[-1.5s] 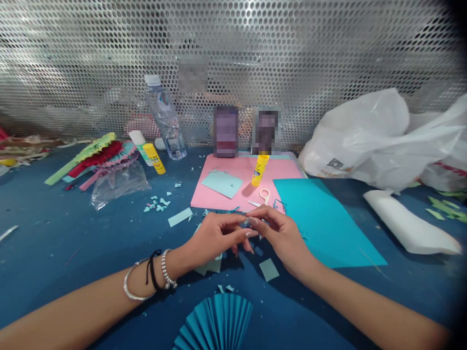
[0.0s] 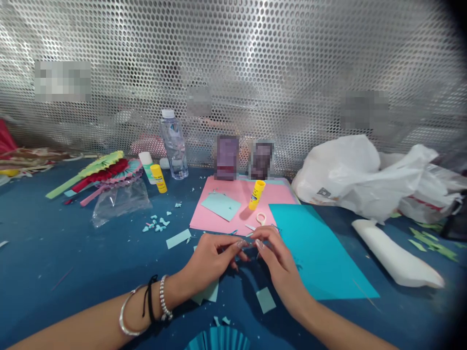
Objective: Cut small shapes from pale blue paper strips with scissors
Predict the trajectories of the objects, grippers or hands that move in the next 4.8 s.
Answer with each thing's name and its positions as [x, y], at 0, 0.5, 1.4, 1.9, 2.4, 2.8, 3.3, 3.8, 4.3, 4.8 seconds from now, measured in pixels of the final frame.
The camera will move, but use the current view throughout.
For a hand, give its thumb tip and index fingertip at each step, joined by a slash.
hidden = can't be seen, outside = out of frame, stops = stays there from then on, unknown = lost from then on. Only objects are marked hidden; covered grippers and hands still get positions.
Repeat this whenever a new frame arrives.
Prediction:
left hand: [245, 244]/[251, 247] [241, 238]/[247, 242] [241, 244]/[249, 239] [241, 245]/[249, 239] [242, 243]/[249, 238] [243, 245]/[247, 229] [244, 248]/[249, 240] [243, 243]/[251, 238] [246, 246]/[255, 247] [242, 239]/[252, 240]
right hand: [261, 242]/[253, 243] [256, 247]/[249, 239] [257, 253]/[247, 240] [256, 252]/[246, 242] [255, 251]/[247, 240] [253, 246]/[247, 235] [256, 244]/[250, 240] [256, 245]/[249, 241] [254, 245]/[248, 240] [254, 246]/[246, 238]

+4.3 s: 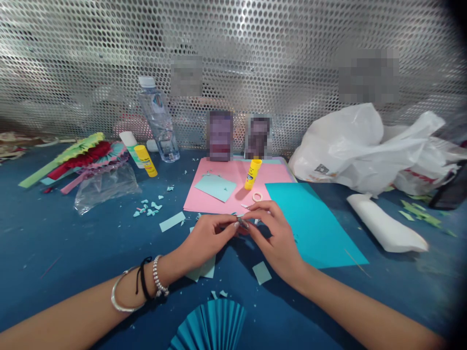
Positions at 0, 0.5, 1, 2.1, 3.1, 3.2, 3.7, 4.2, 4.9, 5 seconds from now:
left hand: [241, 224]/[250, 225] [237, 218]/[247, 218] [238, 219]/[247, 219] [240, 222]/[249, 222] [241, 231]/[246, 234] [241, 230]/[247, 231] [239, 227]/[247, 227] [240, 227]/[245, 235] [240, 226]/[249, 222] [241, 225]/[249, 222]

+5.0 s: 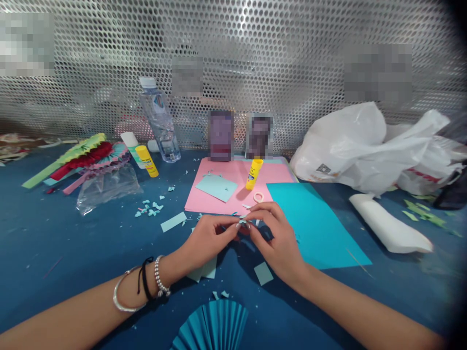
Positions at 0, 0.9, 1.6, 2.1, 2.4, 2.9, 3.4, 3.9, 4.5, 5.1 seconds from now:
small pale blue paper piece: [244, 222] [244, 222] [244, 222] [243, 221] [240, 221] [242, 222] [238, 213] [242, 224] [245, 226] [247, 219]
left hand: [242, 226]/[251, 222] [240, 224]/[251, 228] [245, 229]/[254, 225] [242, 225]/[252, 224] [239, 220]/[249, 229] [240, 223]/[249, 231] [235, 215]/[244, 222] [240, 228]/[249, 235] [243, 228]/[254, 232] [242, 219]/[249, 228]
right hand: [252, 225]/[246, 219] [251, 225]/[244, 218] [252, 225]/[246, 219] [251, 225]/[246, 218] [252, 224]/[245, 219] [251, 226]/[244, 220] [249, 235]/[236, 216] [247, 226]/[244, 221] [248, 225]/[245, 219] [260, 216]/[258, 212]

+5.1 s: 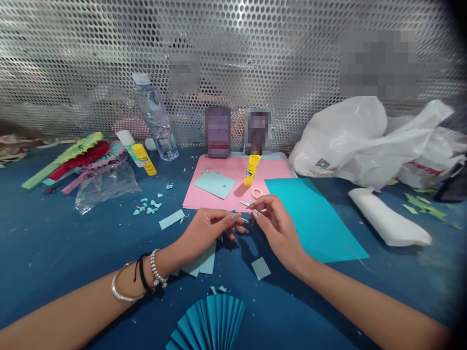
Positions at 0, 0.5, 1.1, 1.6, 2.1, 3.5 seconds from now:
small pale blue paper piece: [244, 216] [168, 209] [168, 209] [168, 209] hidden [182, 219]
pale blue paper strip: [171, 219] [171, 219] [171, 219] [171, 219] [171, 219] [187, 222]
left hand: [238, 216]/[245, 225] [184, 189]/[182, 194] [111, 176]/[119, 158] [174, 233]/[175, 207] unknown
right hand: [257, 212]/[254, 208] [251, 234]/[245, 224] [250, 234]/[240, 226] [249, 235]/[236, 230] [250, 231]/[239, 221] [171, 271]/[176, 258]

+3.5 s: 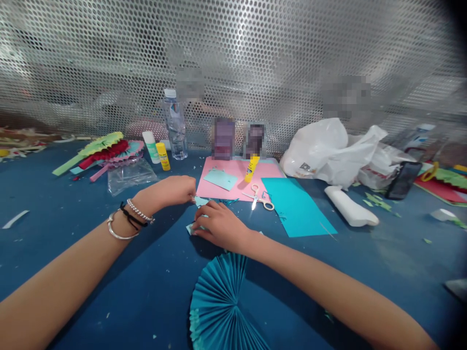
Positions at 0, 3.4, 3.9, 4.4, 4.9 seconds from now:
small pale blue paper piece: [199, 200] hidden hidden [248, 205] [235, 189]
pale blue paper strip: [204, 203] [231, 195] stops
right hand: [195, 234]/[196, 228] [197, 245]/[195, 223] [199, 227]/[200, 228] [236, 194]/[233, 193] [237, 197]/[234, 194]

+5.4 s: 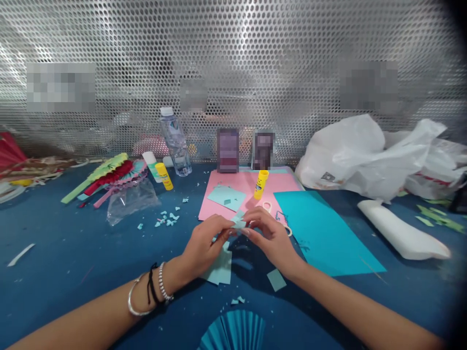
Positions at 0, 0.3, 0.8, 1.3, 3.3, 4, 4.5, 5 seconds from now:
small pale blue paper piece: [239, 224] [235, 228] [240, 228] [241, 229] [286, 240] [238, 227] [236, 227] [239, 230]
left hand: [232, 232]/[237, 233] [227, 216]/[236, 226] [237, 229]/[247, 232] [240, 233]/[248, 230] [236, 224]/[240, 229] [235, 232]/[242, 228] [242, 239]/[238, 222] [237, 231]/[240, 243]
right hand: [245, 229]/[242, 224] [246, 233]/[243, 235] [242, 230]/[247, 221] [241, 229]/[244, 225] [286, 237]/[274, 243] [241, 233]/[248, 236] [244, 228]/[246, 236] [243, 227]/[245, 236]

